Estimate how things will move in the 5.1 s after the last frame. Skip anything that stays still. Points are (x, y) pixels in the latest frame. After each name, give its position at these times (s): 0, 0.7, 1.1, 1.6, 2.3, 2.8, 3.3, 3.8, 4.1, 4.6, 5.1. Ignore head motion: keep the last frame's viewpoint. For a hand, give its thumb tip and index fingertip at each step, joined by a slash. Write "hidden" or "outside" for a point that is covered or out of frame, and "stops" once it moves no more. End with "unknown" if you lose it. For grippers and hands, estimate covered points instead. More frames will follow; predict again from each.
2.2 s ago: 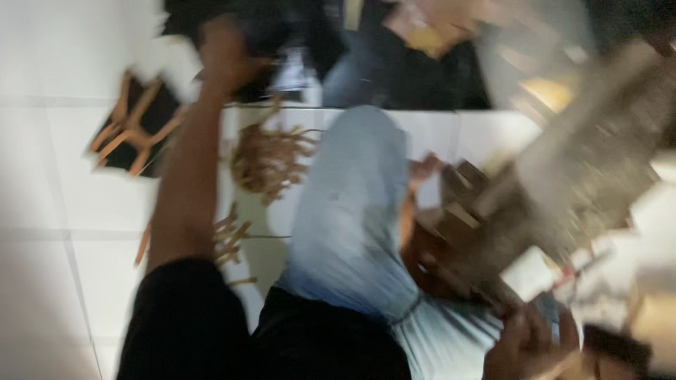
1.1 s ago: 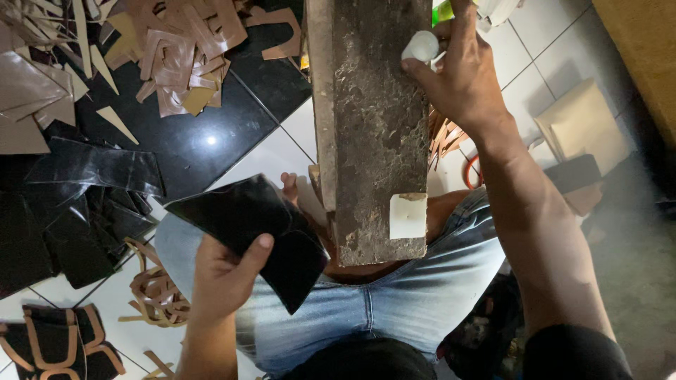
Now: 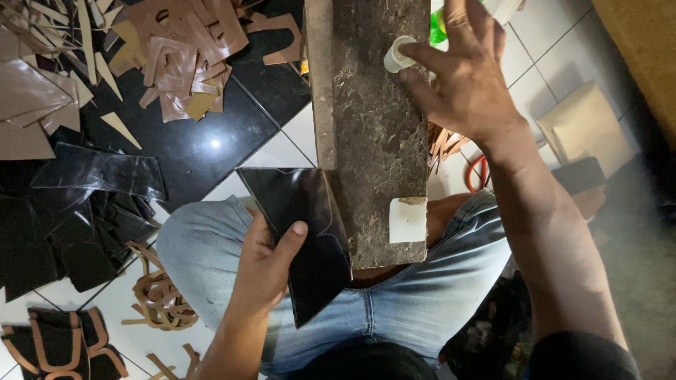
black glossy leather panel: (306, 232) (312, 222) (343, 246) (358, 274) (364, 278) (365, 275) (363, 270) (345, 252) (308, 222) (304, 202) (300, 198)
left hand: (302, 225)/(300, 197) (308, 214)/(313, 195) (336, 252)/(346, 214) (350, 283)/(366, 253) (358, 291)/(374, 267) (358, 291)/(376, 264) (358, 286)/(374, 252) (333, 250)/(331, 210) (307, 252)/(291, 191) (314, 238)/(298, 183) (310, 230)/(300, 183)
right hand: (413, 77)/(410, 58) (451, 71)/(433, 77) (422, 228)/(399, 209) (436, 253)/(412, 227) (432, 279)/(412, 257) (420, 302)/(405, 276) (404, 297)/(390, 276) (441, 252)/(422, 241) (450, 111)/(439, 100) (419, 68)/(409, 59) (445, 70)/(435, 57)

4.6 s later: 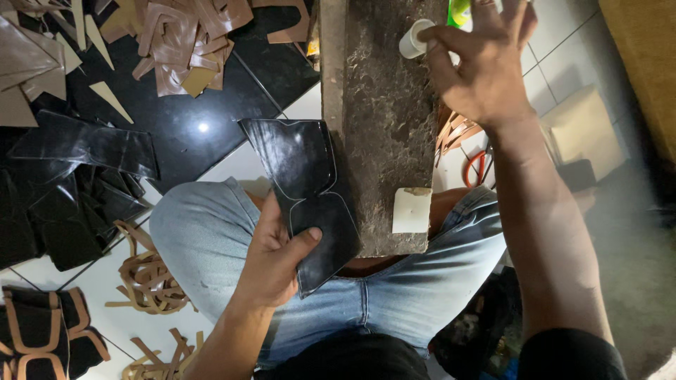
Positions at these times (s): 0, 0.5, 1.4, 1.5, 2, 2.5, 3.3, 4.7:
black glossy leather panel: (309, 195) (307, 191) (362, 233) (362, 232) (358, 223) (361, 217) (375, 227) (338, 219)
left hand: (320, 233)/(303, 174) (317, 225)/(306, 174) (356, 289)/(354, 211) (357, 288)/(353, 210) (358, 281)/(334, 196) (360, 271)/(341, 191) (246, 292)/(315, 234) (342, 269)/(318, 194)
right hand: (438, 51)/(427, 40) (466, 53)/(455, 38) (415, 267)/(393, 250) (417, 266)/(396, 250) (428, 280)/(410, 264) (440, 326)/(413, 298) (450, 206)/(505, 146) (469, 62)/(450, 68)

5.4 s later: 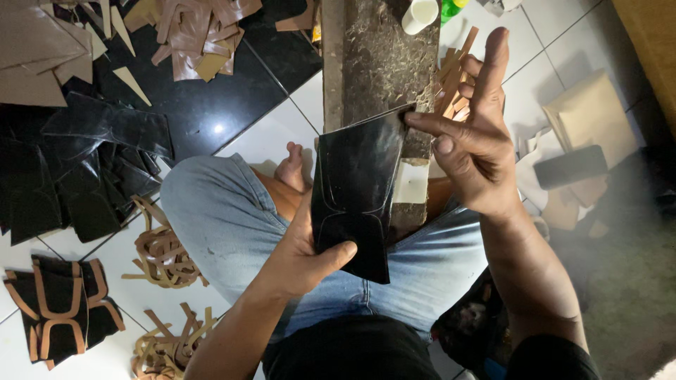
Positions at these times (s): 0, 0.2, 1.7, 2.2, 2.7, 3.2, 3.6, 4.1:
black glossy leather panel: (357, 192) (358, 193) (372, 182) (371, 181) (355, 170) (335, 162) (323, 160) (315, 156)
left hand: (352, 250)/(343, 179) (355, 251)/(346, 182) (370, 244)/(358, 180) (369, 244)/(356, 178) (360, 234)/(310, 151) (348, 223)/(318, 160) (343, 219)/(308, 157) (337, 211)/(296, 150)
right hand: (442, 143)/(417, 126) (438, 158)/(411, 142) (417, 231)/(395, 209) (407, 221)/(387, 204) (407, 235)/(391, 218) (408, 252)/(401, 234) (406, 265)/(396, 246) (415, 268)/(398, 241)

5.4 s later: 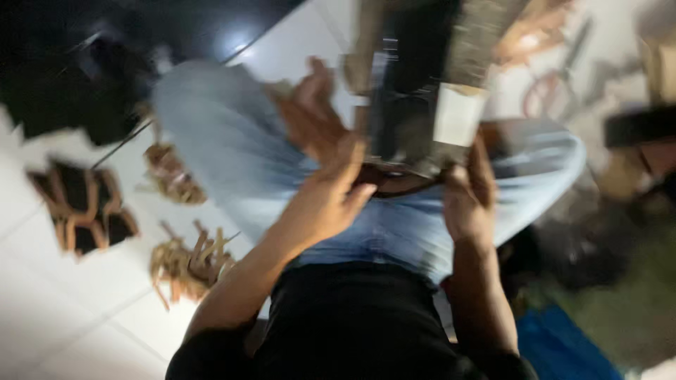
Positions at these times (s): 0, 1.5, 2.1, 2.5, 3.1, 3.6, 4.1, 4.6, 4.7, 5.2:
tan U-shaped leather strip: hidden hidden hidden (179, 196) (300, 186) (447, 144) (444, 100) (442, 92) stops
left hand: (374, 186)/(363, 137) (113, 210)/(117, 199) (176, 170)/(160, 163) (158, 183)/(153, 179) (278, 188)/(289, 187) (423, 161)/(429, 133) (424, 111)/(409, 89) (425, 102)/(412, 79) (427, 102)/(413, 81) (446, 116)/(458, 87)
right hand: (453, 172)/(473, 130) (461, 175)/(482, 159) (464, 186)/(482, 166) (454, 183)/(475, 161) (383, 212)/(410, 154) (475, 167)/(522, 122) (469, 120)/(518, 72) (465, 112)/(514, 64) stops

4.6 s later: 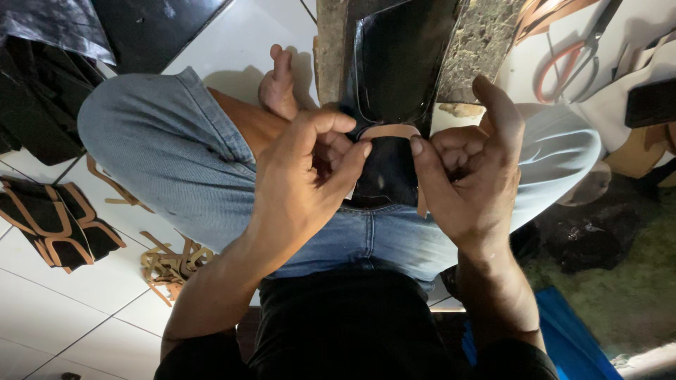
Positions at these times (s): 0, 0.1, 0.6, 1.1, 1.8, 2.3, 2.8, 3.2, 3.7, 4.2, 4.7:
tan U-shaped leather strip: (390, 131) (390, 130) (390, 129) (387, 129) (394, 123) (387, 120) (387, 117) (385, 116) (386, 117) (386, 111) (377, 106)
left hand: (366, 148)/(345, 123) (368, 148)/(347, 125) (391, 167)/(403, 138) (390, 167)/(393, 135) (396, 157)/(407, 126) (396, 160)/(403, 143) (394, 165)/(403, 151) (389, 167)/(405, 153) (385, 161)/(400, 149) (377, 159)/(381, 146) (372, 154)/(376, 146)
right hand: (422, 145)/(486, 93) (422, 145)/(484, 91) (419, 148)/(485, 89) (415, 149)/(483, 92) (425, 198)/(487, 151) (421, 198)/(484, 152) (414, 188)/(485, 140) (415, 187)/(481, 139) (418, 186)/(486, 137) (417, 167)/(502, 117) (412, 189)/(489, 133)

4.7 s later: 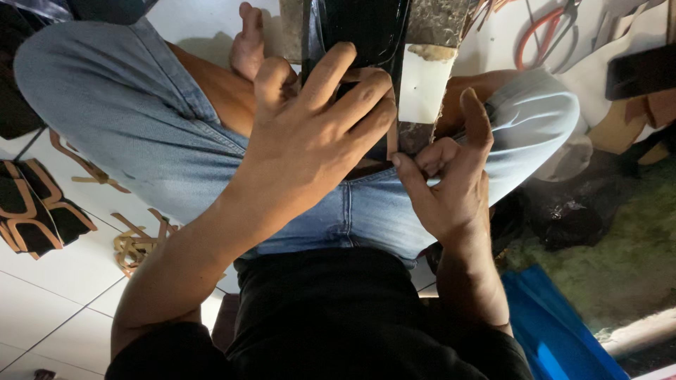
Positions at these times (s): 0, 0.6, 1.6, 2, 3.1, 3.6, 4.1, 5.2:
tan U-shaped leather strip: (364, 73) (372, 87) (347, 80) (356, 82) (381, 83) (377, 84) (378, 79) (374, 74)
left hand: (360, 118)/(364, 109) (316, 162)/(305, 147) (318, 161)/(301, 151) (322, 166)/(307, 155) (309, 108)/(345, 99) (327, 109)/(346, 101) (338, 105)/(342, 64) (331, 102)/(343, 90)
right hand: (402, 161)/(477, 96) (419, 129)/(489, 78) (342, 95)/(342, 24) (367, 101)/(360, 56) (388, 128)/(456, 86) (377, 127)/(441, 84) (349, 150)/(394, 123) (334, 143)/(343, 124)

